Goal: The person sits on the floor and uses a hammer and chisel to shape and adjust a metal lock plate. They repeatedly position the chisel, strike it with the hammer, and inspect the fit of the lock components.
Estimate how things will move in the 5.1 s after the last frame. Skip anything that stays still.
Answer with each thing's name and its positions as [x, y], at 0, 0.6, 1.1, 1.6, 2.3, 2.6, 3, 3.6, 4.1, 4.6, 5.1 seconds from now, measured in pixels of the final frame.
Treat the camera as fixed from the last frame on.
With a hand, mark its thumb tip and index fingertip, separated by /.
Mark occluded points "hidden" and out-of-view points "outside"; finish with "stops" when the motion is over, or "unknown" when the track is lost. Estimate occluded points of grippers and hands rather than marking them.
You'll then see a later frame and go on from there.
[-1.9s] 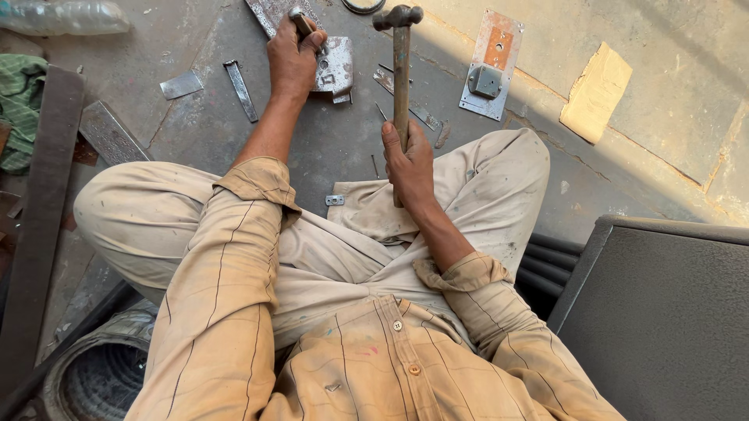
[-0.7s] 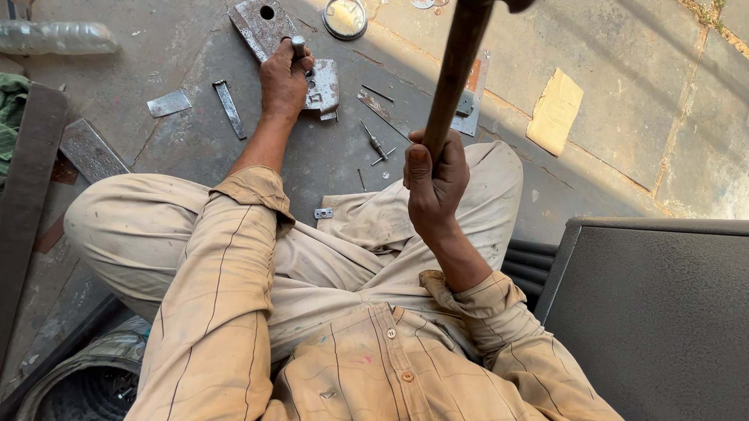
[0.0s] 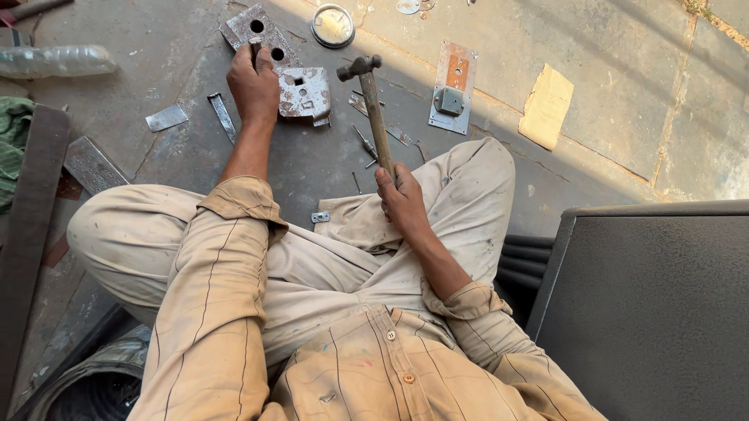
ball-peen hammer with wooden handle: [377, 123] [386, 129] [362, 123] [345, 175] [358, 206] [358, 206] [358, 206] [358, 206] [358, 206] [346, 179] [316, 112]
short steel chisel: [254, 50] [250, 119] stops
small metal lock plate with cut-outs: [303, 92] [311, 83] [282, 92] [280, 73] [362, 123] [365, 135] [356, 149] [359, 143] [295, 147] [275, 118] [242, 72]
left hand: [267, 52]/[266, 60] [321, 117]/[332, 82] [265, 63]/[260, 70] [262, 57]/[258, 55] [350, 152]/[355, 118] [358, 164]/[361, 143] [344, 148]/[343, 147] [347, 124]/[337, 126] [279, 92]/[275, 104] [241, 63]/[247, 74] [178, 39]/[197, 49]
right hand: [379, 167]/[380, 180] [384, 161]/[376, 173] [368, 171]/[376, 155] [355, 201]/[355, 199] [368, 129]/[369, 123] [368, 130]/[359, 128] [358, 140]/[351, 144] [359, 133]/[349, 135] [323, 167]/[327, 155] [337, 185]/[338, 168] [322, 128]/[326, 92]

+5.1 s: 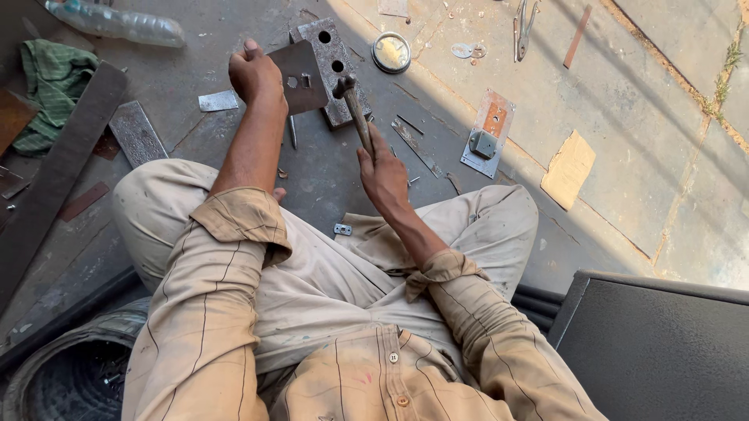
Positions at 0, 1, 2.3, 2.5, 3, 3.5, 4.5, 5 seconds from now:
ball-peen hammer with wooden handle: [363, 131] [411, 158] [414, 151] [415, 148] [391, 126] [387, 96] [373, 63] [370, 62]
short steel chisel: [291, 129] [291, 129] [291, 129] [291, 129] [291, 129] [303, 112] [328, 76] [338, 75]
small metal lock plate with cut-outs: [297, 78] [329, 155] [368, 76] [361, 109] [376, 100] [369, 81] [351, 81] [362, 104]
left hand: [245, 34]/[257, 47] [335, 115]/[336, 122] [322, 72]/[326, 85] [329, 117]/[336, 125] [334, 135]/[337, 136] [286, 120]/[262, 108] [324, 83]/[318, 71] [336, 77]/[330, 72]
right hand: [360, 146]/[372, 114] [397, 150]/[399, 137] [400, 148]/[403, 139] [401, 147]/[402, 139] [368, 133]/[375, 123] [363, 103]/[376, 93] [367, 92]/[362, 65] [363, 91]/[367, 68]

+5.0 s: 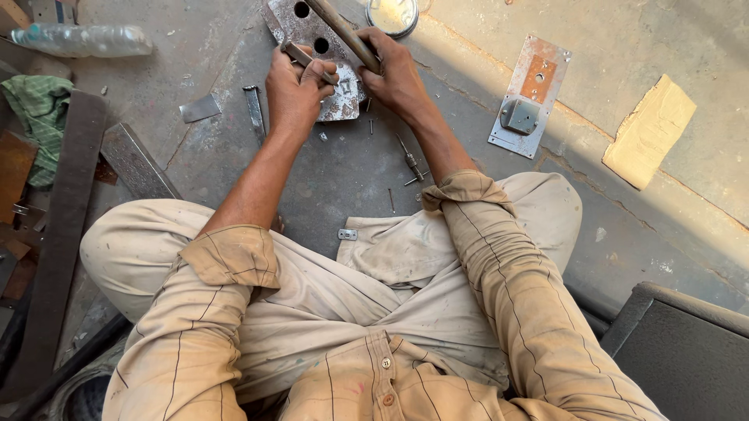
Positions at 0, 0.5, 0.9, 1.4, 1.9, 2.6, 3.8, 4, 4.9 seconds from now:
ball-peen hammer with wooden handle: [349, 37] [431, 140] [443, 159] [387, 108] [408, 123] [407, 170] [463, 79] [444, 75] [406, 161]
short steel chisel: [309, 63] [320, 68] [318, 64] [332, 74] [314, 80] [303, 75] [321, 77] [329, 83] [239, 158]
left hand: [317, 58]/[311, 52] [340, 59]/[338, 52] [343, 47]/[336, 43] [353, 59]/[344, 55] [340, 49]/[334, 48] [337, 28]/[336, 19] [344, 55]/[340, 56] [346, 56]/[342, 58] [315, 99]/[328, 65]
right hand: [357, 68]/[356, 37] [411, 164]/[421, 136] [428, 198]/[437, 174] [387, 145]/[409, 143] [408, 174]/[419, 183] [402, 198]/[405, 209] [440, 153]/[450, 135] [423, 142]/[458, 100] [407, 186]/[411, 163]

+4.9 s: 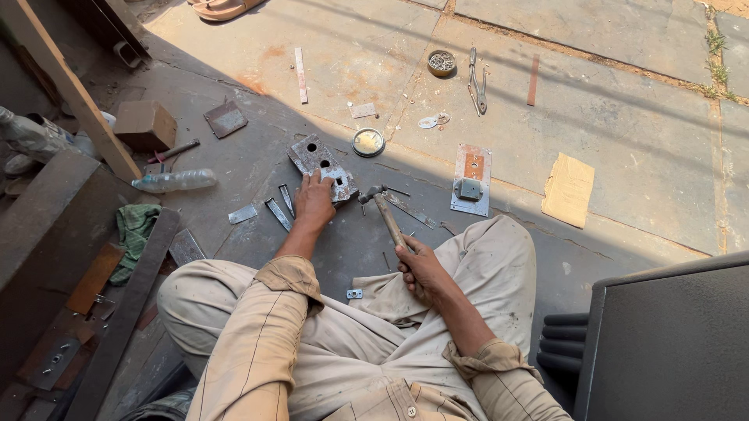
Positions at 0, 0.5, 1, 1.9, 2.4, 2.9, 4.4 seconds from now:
ball-peen hammer with wooden handle: [393, 230] [390, 216] [348, 211] [365, 192] [360, 176] [415, 197] [412, 208]
small metal lock plate with cut-outs: [337, 185] [317, 205] [315, 205] [316, 200] [315, 195] [366, 214] [386, 214]
left hand: [324, 201]/[331, 179] [302, 194]/[307, 196] [301, 196]/[307, 204] [322, 184]/[322, 186] [324, 180]/[323, 178] [371, 199]/[372, 192] [381, 219]/[380, 213]
right hand: [396, 246]/[398, 234] [393, 248]/[403, 223] [353, 239]/[361, 213] [385, 231]/[383, 200] [381, 218]/[383, 188] [394, 228]/[404, 225] [393, 229]/[400, 225]

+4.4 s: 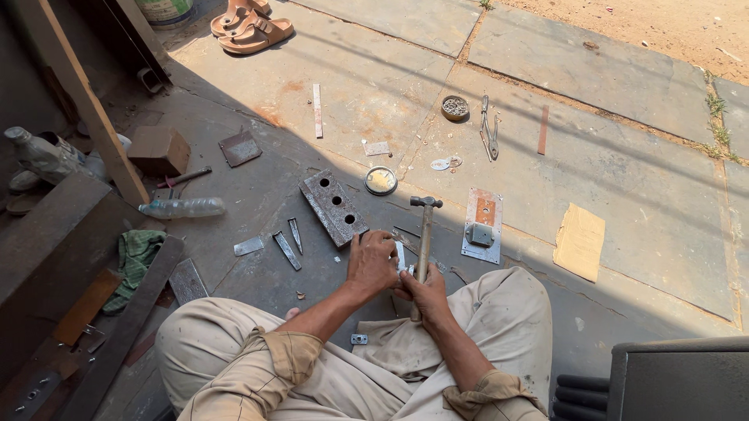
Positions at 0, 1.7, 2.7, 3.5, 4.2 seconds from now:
ball-peen hammer with wooden handle: [424, 251] [400, 227] [378, 236] [391, 231] [383, 226]
small metal lock plate with cut-outs: [399, 257] hidden [320, 234] [320, 222] [327, 225]
right hand: [403, 272]/[410, 268] [379, 263]/[390, 254] [374, 264]/[388, 264] [381, 268]/[393, 278] [367, 259]/[381, 261]

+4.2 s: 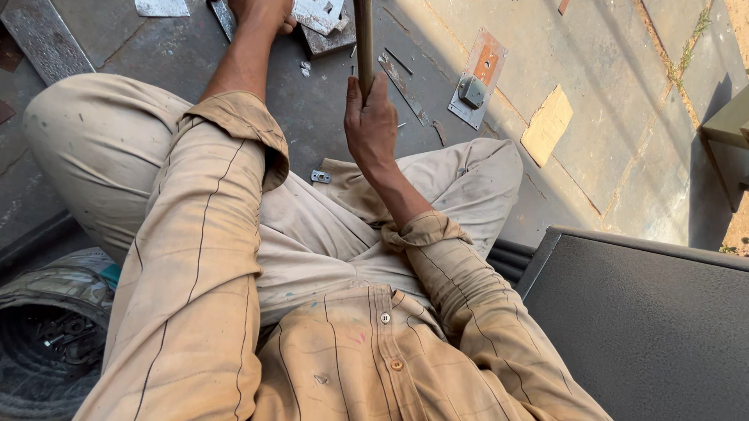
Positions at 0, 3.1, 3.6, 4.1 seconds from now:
ball-peen hammer with wooden handle: [364, 41] [442, 101] stops
small metal lock plate with cut-outs: [318, 11] hidden [342, 67] [342, 67]
right hand: [351, 83]/[363, 90] [285, 129]/[290, 106] [373, 42]/[358, 39] unknown

